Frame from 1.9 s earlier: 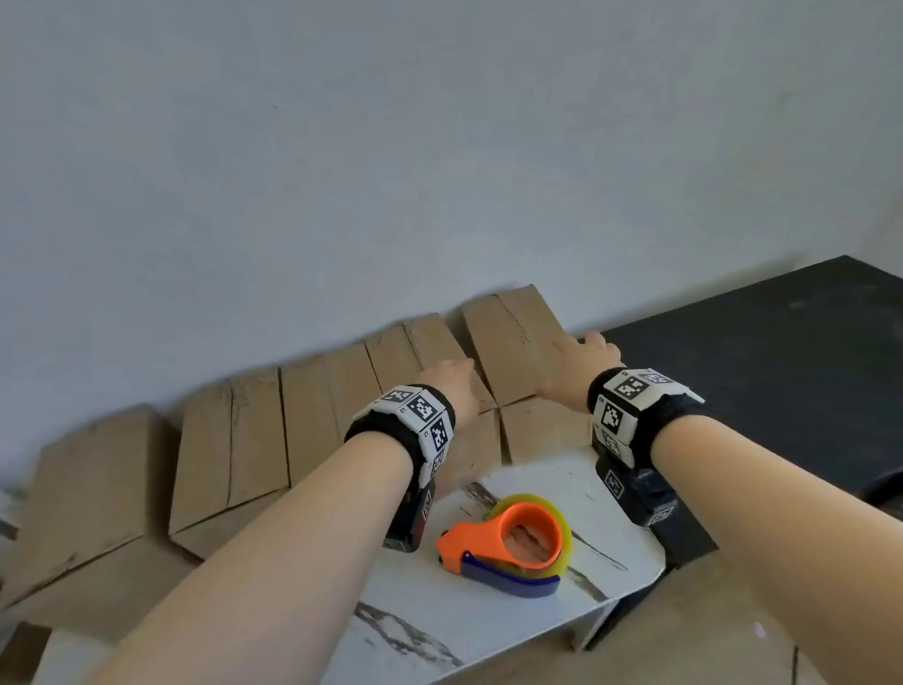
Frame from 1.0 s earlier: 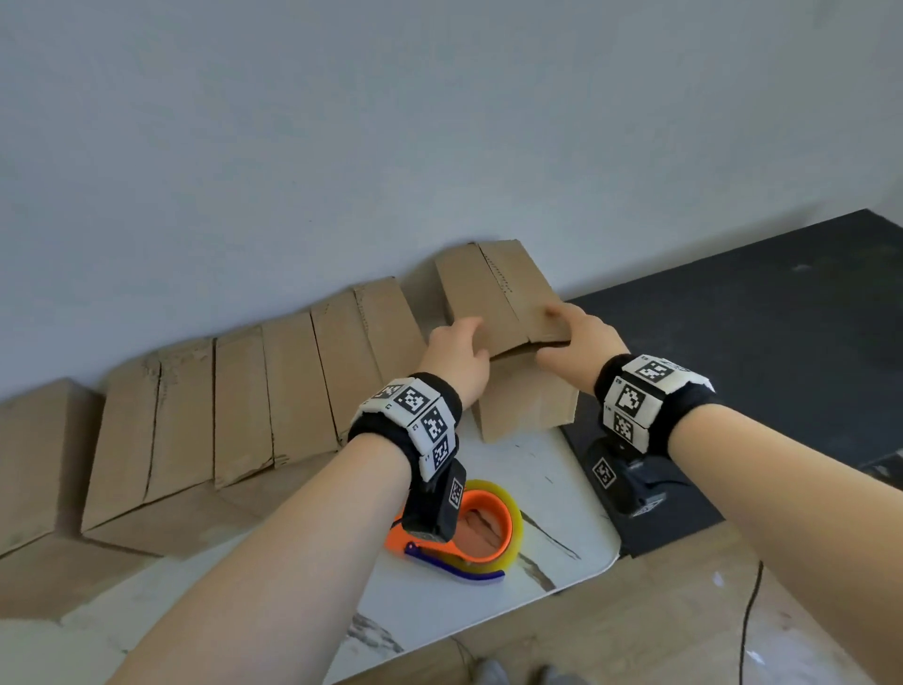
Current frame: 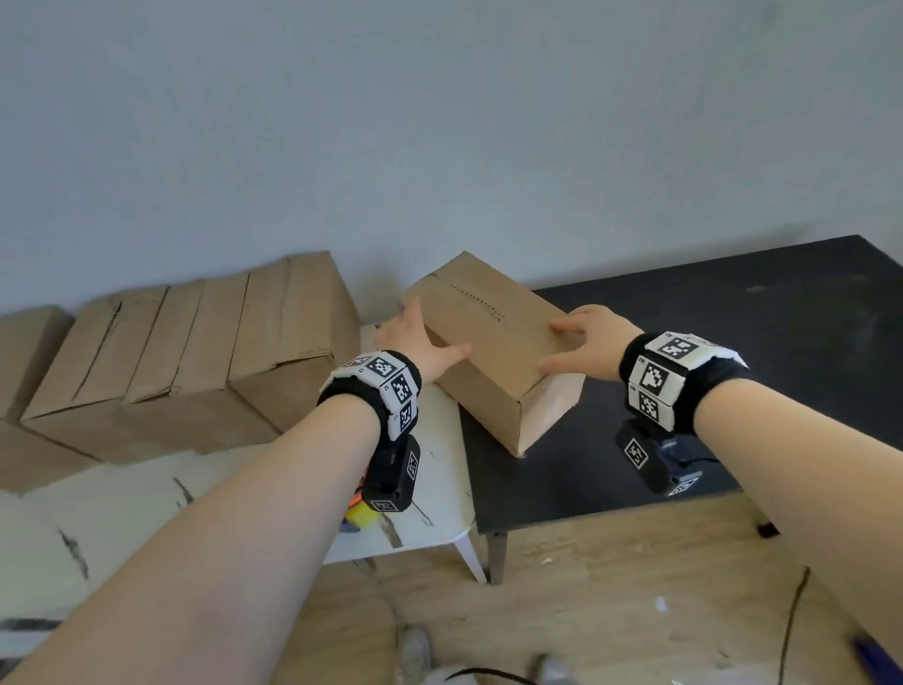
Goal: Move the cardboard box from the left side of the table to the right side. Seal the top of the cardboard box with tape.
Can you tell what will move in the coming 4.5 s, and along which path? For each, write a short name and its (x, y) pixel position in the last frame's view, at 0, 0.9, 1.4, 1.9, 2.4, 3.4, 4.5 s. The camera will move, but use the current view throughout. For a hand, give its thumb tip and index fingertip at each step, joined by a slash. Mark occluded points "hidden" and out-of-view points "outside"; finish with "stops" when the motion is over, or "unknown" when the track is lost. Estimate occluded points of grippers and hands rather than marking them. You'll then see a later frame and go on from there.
brown cardboard box: (494, 347) (489, 359) (492, 366) stops
orange and purple tape dispenser: (358, 511) (358, 511) (343, 485) (349, 472) (364, 369) (483, 287) (573, 302)
left hand: (467, 341)/(417, 296) (424, 360)/(414, 321) (288, 425)/(309, 419) (262, 416)/(269, 421) (242, 354)/(266, 366) (373, 271)/(381, 282) (388, 307)/(389, 325)
right hand: (538, 364)/(550, 317) (537, 387)/(538, 323) (324, 518)/(348, 476) (334, 465)/(340, 465) (340, 352)/(349, 367) (460, 248)/(473, 252) (556, 262)/(574, 266)

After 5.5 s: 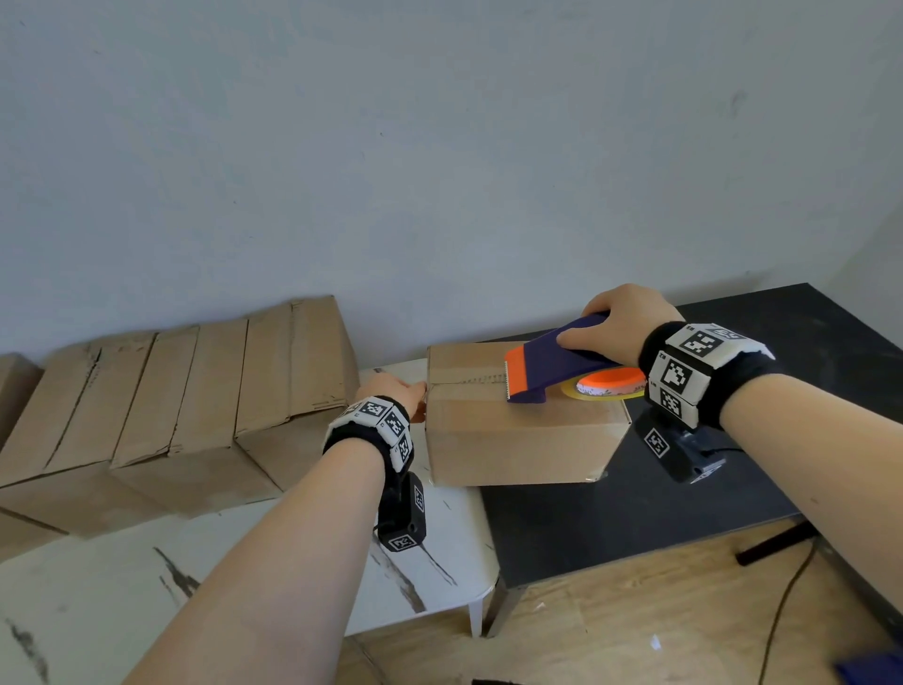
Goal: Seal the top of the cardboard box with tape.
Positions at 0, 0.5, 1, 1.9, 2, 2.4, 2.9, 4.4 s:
brown cardboard box: (522, 415) (522, 415) (522, 415) (531, 413) (515, 409) (510, 410) (512, 406) (542, 392)
orange and purple tape dispenser: (576, 364) (576, 364) (573, 363) (577, 355) (567, 359) (568, 369) (637, 379) (649, 393)
left hand: (424, 381)/(421, 412) (412, 404)/(398, 405) (477, 392)/(453, 356) (532, 428)/(495, 358) (510, 423)/(484, 351) (527, 435)/(495, 350) (519, 432)/(487, 355) (594, 434)/(553, 361)
right hand: (559, 331)/(575, 335) (559, 333)/(574, 336) (554, 328)/(575, 317) (590, 355)/(589, 290) (578, 360)/(575, 295) (579, 366)/(564, 308) (638, 387)/(630, 331) (654, 385)/(654, 328)

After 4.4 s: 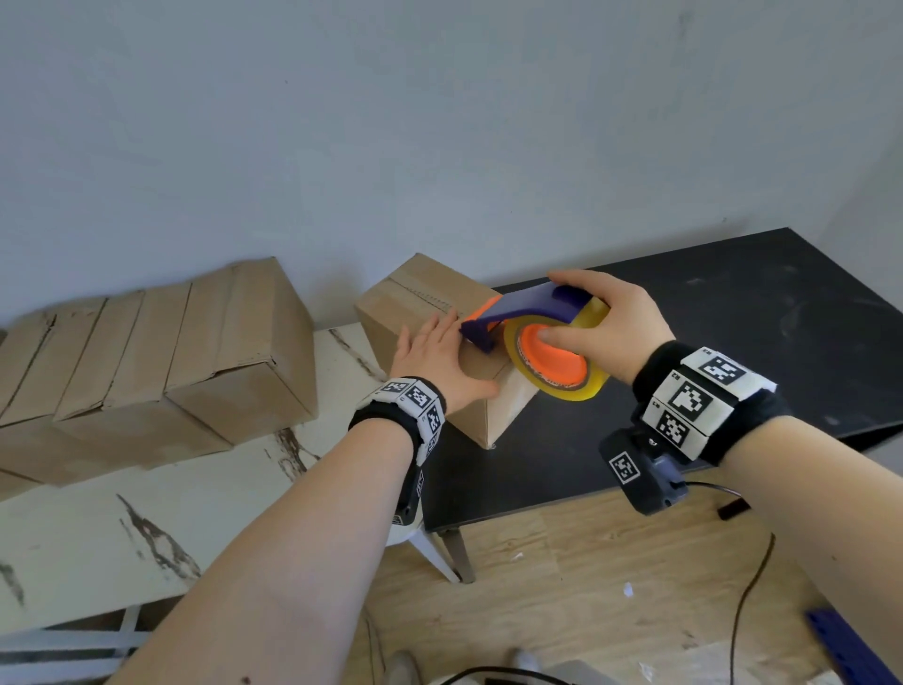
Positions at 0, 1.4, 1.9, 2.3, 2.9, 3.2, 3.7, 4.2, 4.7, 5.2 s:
brown cardboard box: (449, 343) (463, 321) (465, 314) (465, 315) (463, 311) (464, 312) (478, 314) (470, 316) stops
orange and purple tape dispenser: (539, 339) (568, 406) (579, 435) (555, 416) (546, 418) (554, 403) (550, 417) (510, 409) (502, 395) (519, 371)
left hand: (501, 384)/(471, 313) (479, 358)/(511, 317) (486, 351)/(505, 312) (504, 345)/(509, 313) (500, 344)/(509, 310) (504, 350)/(510, 310) (495, 349)/(501, 321) (432, 357)/(441, 390) (423, 361)/(425, 371) (432, 336)/(437, 336)
right hand: (540, 330)/(548, 272) (561, 434)/(580, 356) (569, 464)/(587, 395) (545, 425)/(554, 387) (535, 427)/(541, 397) (541, 405)/(546, 376) (538, 421)/(532, 377) (509, 435)/(500, 367) (517, 423)/(494, 343) (528, 320)/(536, 345)

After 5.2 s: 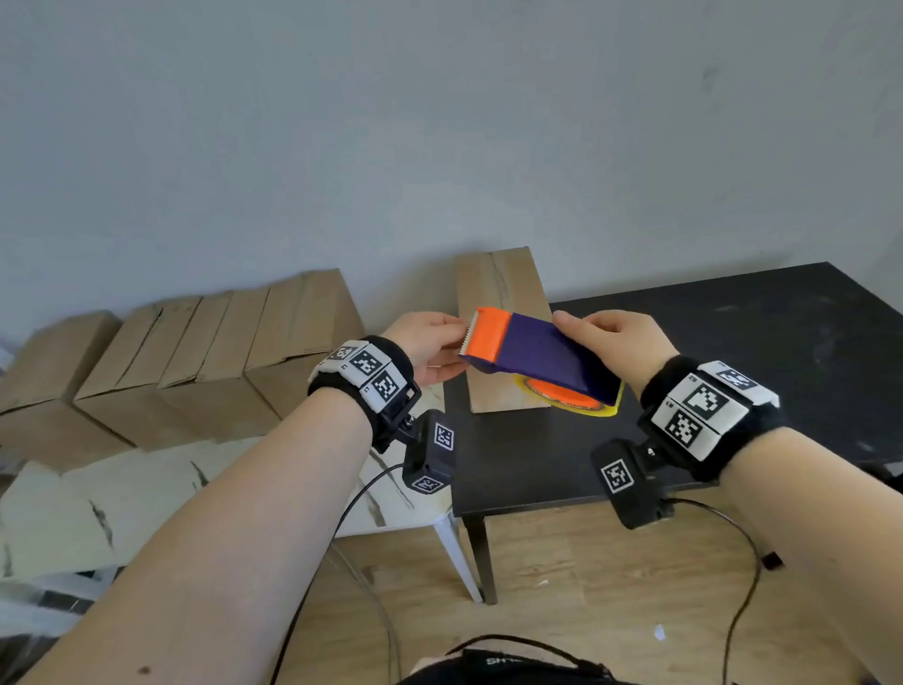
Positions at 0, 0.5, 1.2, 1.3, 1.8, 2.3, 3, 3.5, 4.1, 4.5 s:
orange and purple tape dispenser: (543, 360) (561, 337) (601, 317) (606, 311) (613, 310) (609, 309) (610, 310) (611, 310) (617, 312) (621, 313)
left hand: (471, 329)/(475, 329) (452, 301)/(456, 304) (447, 325)/(448, 332) (450, 323)/(454, 333) (456, 331)/(454, 337) (461, 341)/(460, 347) (466, 329)/(467, 342) (509, 335)/(493, 314) (548, 355)/(543, 313) (549, 361)/(543, 315)
right hand: (552, 315)/(559, 340) (555, 313)/(576, 329) (587, 296)/(622, 304) (591, 292)/(623, 299) (593, 293)/(625, 302) (591, 295)/(621, 302) (591, 295)/(620, 304) (593, 294)/(621, 303) (596, 299)/(621, 310) (601, 299)/(621, 310)

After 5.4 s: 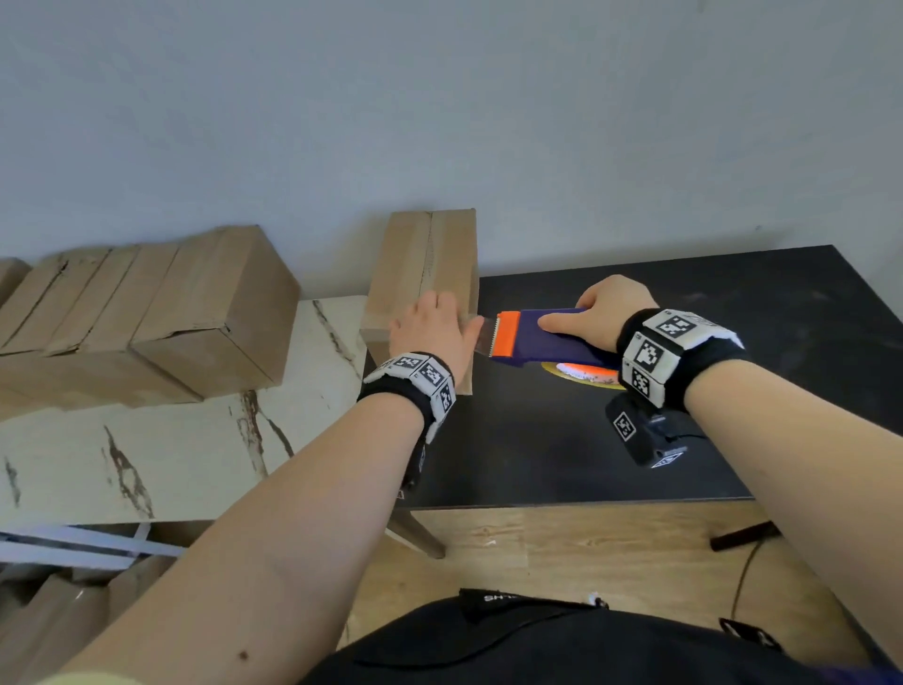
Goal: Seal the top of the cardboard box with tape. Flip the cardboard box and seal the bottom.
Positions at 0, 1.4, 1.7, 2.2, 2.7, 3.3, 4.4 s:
orange and purple tape dispenser: (559, 343) (543, 356) (540, 369) (553, 372) stops
left hand: (478, 314)/(451, 310) (469, 356)/(446, 283) (448, 345)/(433, 287) (366, 370)/(372, 318) (363, 349)/(377, 332) (378, 362)/(374, 333) (391, 348)/(370, 326)
right hand: (541, 313)/(575, 332) (526, 358)/(556, 368) (514, 387)/(542, 397) (480, 355)/(459, 323) (460, 349)/(458, 335) (456, 350)/(460, 346) (430, 353)/(472, 326)

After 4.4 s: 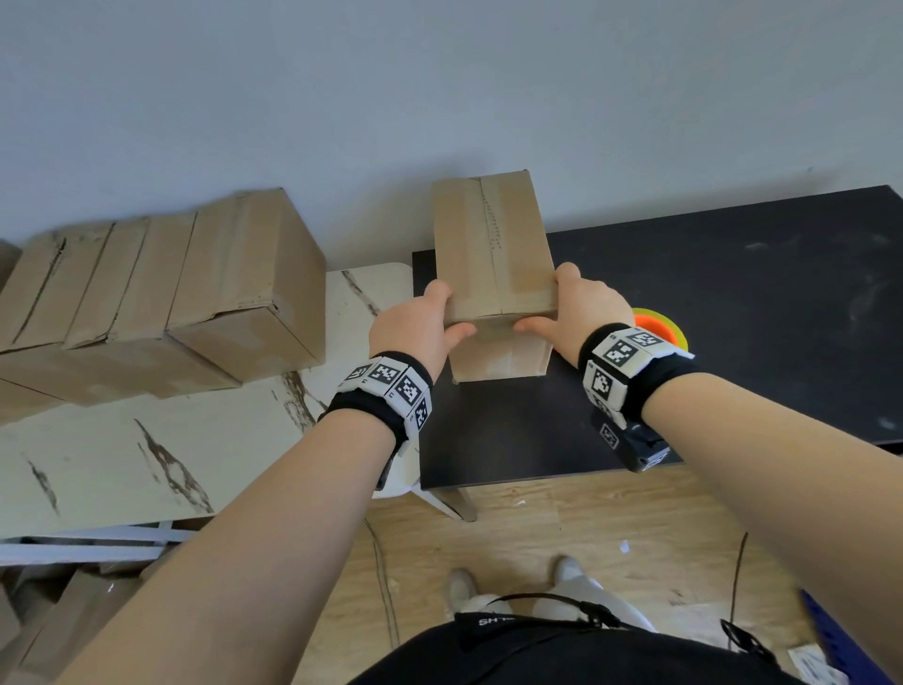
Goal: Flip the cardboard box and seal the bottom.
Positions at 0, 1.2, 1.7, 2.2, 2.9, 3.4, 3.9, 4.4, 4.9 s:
brown cardboard box: (494, 277) (462, 306) (476, 309) (488, 315) (501, 293) stops
orange and purple tape dispenser: (653, 331) (653, 331) (653, 331) (653, 331) (653, 331) (632, 326) (680, 266) (611, 275) (605, 292)
left hand: (472, 318)/(442, 295) (396, 305)/(359, 277) (402, 318)/(369, 275) (447, 336)/(409, 314) (483, 310)/(490, 276) (486, 300)/(488, 270) (552, 223)/(554, 221) (498, 255)/(501, 236) (469, 269)/(471, 258)
right hand: (516, 321)/(557, 289) (543, 310)/(512, 270) (437, 330)/(498, 296) (439, 339)/(453, 288) (537, 356)/(581, 285) (634, 341)/(638, 345) (715, 205)/(744, 256) (596, 222)/(624, 246) (581, 244)/(607, 258)

